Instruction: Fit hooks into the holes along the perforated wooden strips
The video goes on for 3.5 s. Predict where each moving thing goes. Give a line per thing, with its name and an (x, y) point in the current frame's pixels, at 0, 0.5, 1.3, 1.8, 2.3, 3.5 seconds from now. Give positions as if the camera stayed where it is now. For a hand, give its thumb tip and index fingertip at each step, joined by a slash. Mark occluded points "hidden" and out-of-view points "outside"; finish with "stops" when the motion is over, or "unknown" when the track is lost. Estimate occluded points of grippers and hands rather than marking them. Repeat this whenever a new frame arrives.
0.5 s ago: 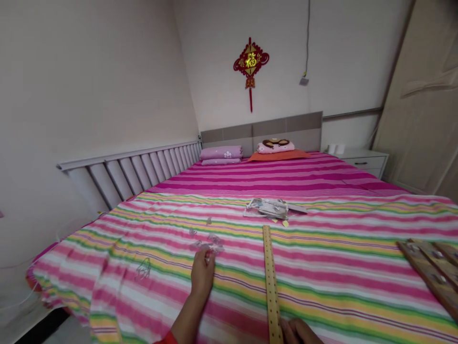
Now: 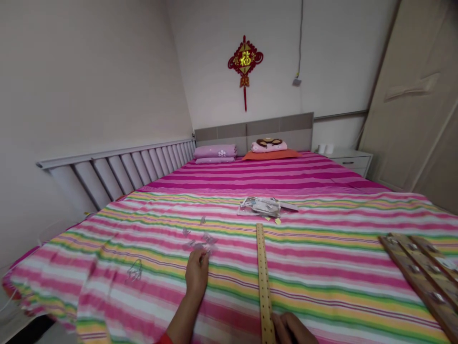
perforated wooden strip: hidden (265, 285) (267, 303) stops
clear adhesive hook: (205, 252) (220, 270) (266, 307) (271, 340) outside outside
left hand: (208, 252)/(208, 252) (218, 270)/(217, 268) (260, 306)/(261, 306) (273, 340)/(268, 336) outside outside

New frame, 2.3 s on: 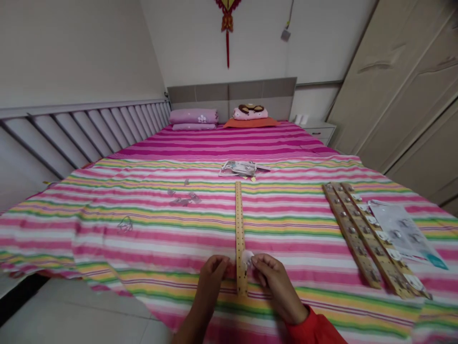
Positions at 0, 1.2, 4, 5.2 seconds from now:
clear adhesive hook: (248, 261) (240, 278) stops
clear adhesive hook: hidden hidden (207, 230) (241, 252)
left hand: (230, 257)/(229, 263) (243, 264)/(241, 275) (201, 227)/(198, 229) (234, 241)/(234, 243)
right hand: (252, 256)/(253, 265) (244, 266)/(248, 275) (253, 268)/(251, 274) (245, 248)/(248, 256)

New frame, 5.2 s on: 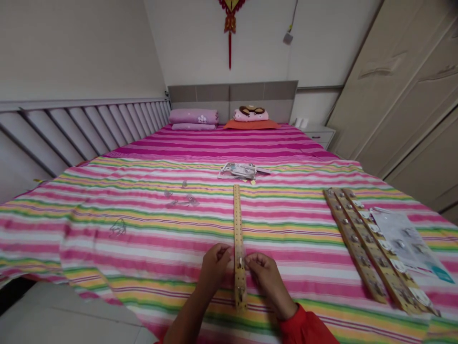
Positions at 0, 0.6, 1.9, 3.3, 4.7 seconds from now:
clear adhesive hook: hidden hidden hidden (185, 207) (239, 234)
left hand: (233, 249)/(232, 251) (235, 257)/(237, 249) (237, 264)/(238, 249) (184, 212)/(183, 213) (236, 233)/(235, 226)
right hand: (244, 256)/(247, 264) (245, 256)/(248, 264) (243, 264)/(248, 259) (245, 247)/(245, 253) (243, 238)/(246, 237)

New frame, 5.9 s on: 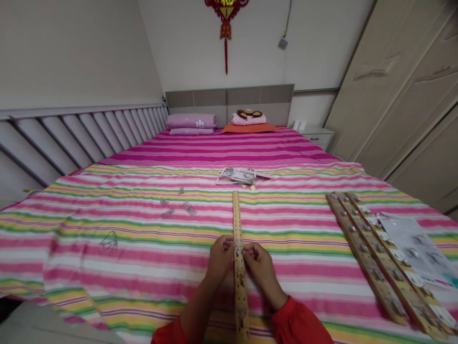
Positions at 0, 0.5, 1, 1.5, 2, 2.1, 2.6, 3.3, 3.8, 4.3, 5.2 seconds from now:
clear adhesive hook: hidden hidden (189, 210) (189, 210) (190, 215) (196, 216) (224, 233) (233, 236) (239, 242) (237, 247) (233, 242)
clear adhesive hook: hidden hidden hidden hidden (186, 215) (190, 218) (213, 232) (203, 231) (202, 222) stops
left hand: (234, 243)/(235, 241) (234, 246)/(239, 240) (231, 245)/(232, 235) (195, 211)/(187, 214) (187, 213)/(186, 218) (188, 215)/(184, 219) (209, 227)/(206, 231) (204, 227)/(200, 223) (224, 235)/(224, 243) (232, 244)/(226, 250) (227, 244)/(228, 244)
right hand: (241, 248)/(243, 250) (243, 251)/(238, 240) (244, 249)/(241, 240) (246, 247)/(243, 247) (246, 247)/(243, 247) (247, 246)/(243, 247) (240, 235)/(237, 230) (240, 234)/(239, 237) (245, 240)/(243, 240) (256, 242)/(252, 246) (248, 251)/(245, 248)

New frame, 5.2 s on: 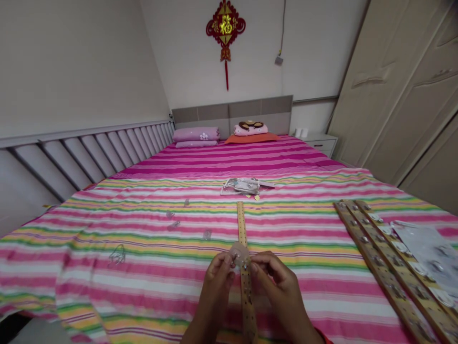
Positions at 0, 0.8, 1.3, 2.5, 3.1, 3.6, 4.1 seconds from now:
clear adhesive hook: (238, 255) (245, 251) (244, 241) stops
left hand: (232, 257)/(233, 257) (243, 249)/(242, 249) (241, 242)/(239, 244) (241, 240)/(240, 237) (241, 241)/(241, 232) (206, 235)/(202, 236) unknown
right hand: (253, 264)/(251, 261) (250, 248)/(250, 253) (247, 238)/(249, 240) (247, 241)/(247, 235) (247, 242)/(242, 231) (250, 240)/(248, 232) (252, 238)/(250, 234)

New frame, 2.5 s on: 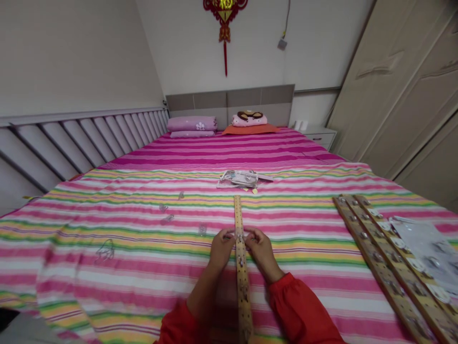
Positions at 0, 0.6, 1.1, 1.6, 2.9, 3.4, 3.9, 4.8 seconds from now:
clear adhesive hook: (203, 230) (203, 230) (201, 231) hidden (247, 237) (240, 218) stops
left hand: (237, 236)/(236, 231) (237, 236)/(237, 227) (201, 230)/(197, 230) unknown
right hand: (243, 237)/(243, 229) (244, 237)/(238, 226) (246, 236)/(245, 227) (249, 233)/(247, 229) (252, 232)/(251, 239) (245, 218)/(246, 222) (242, 214)/(245, 221) (241, 216)/(245, 221)

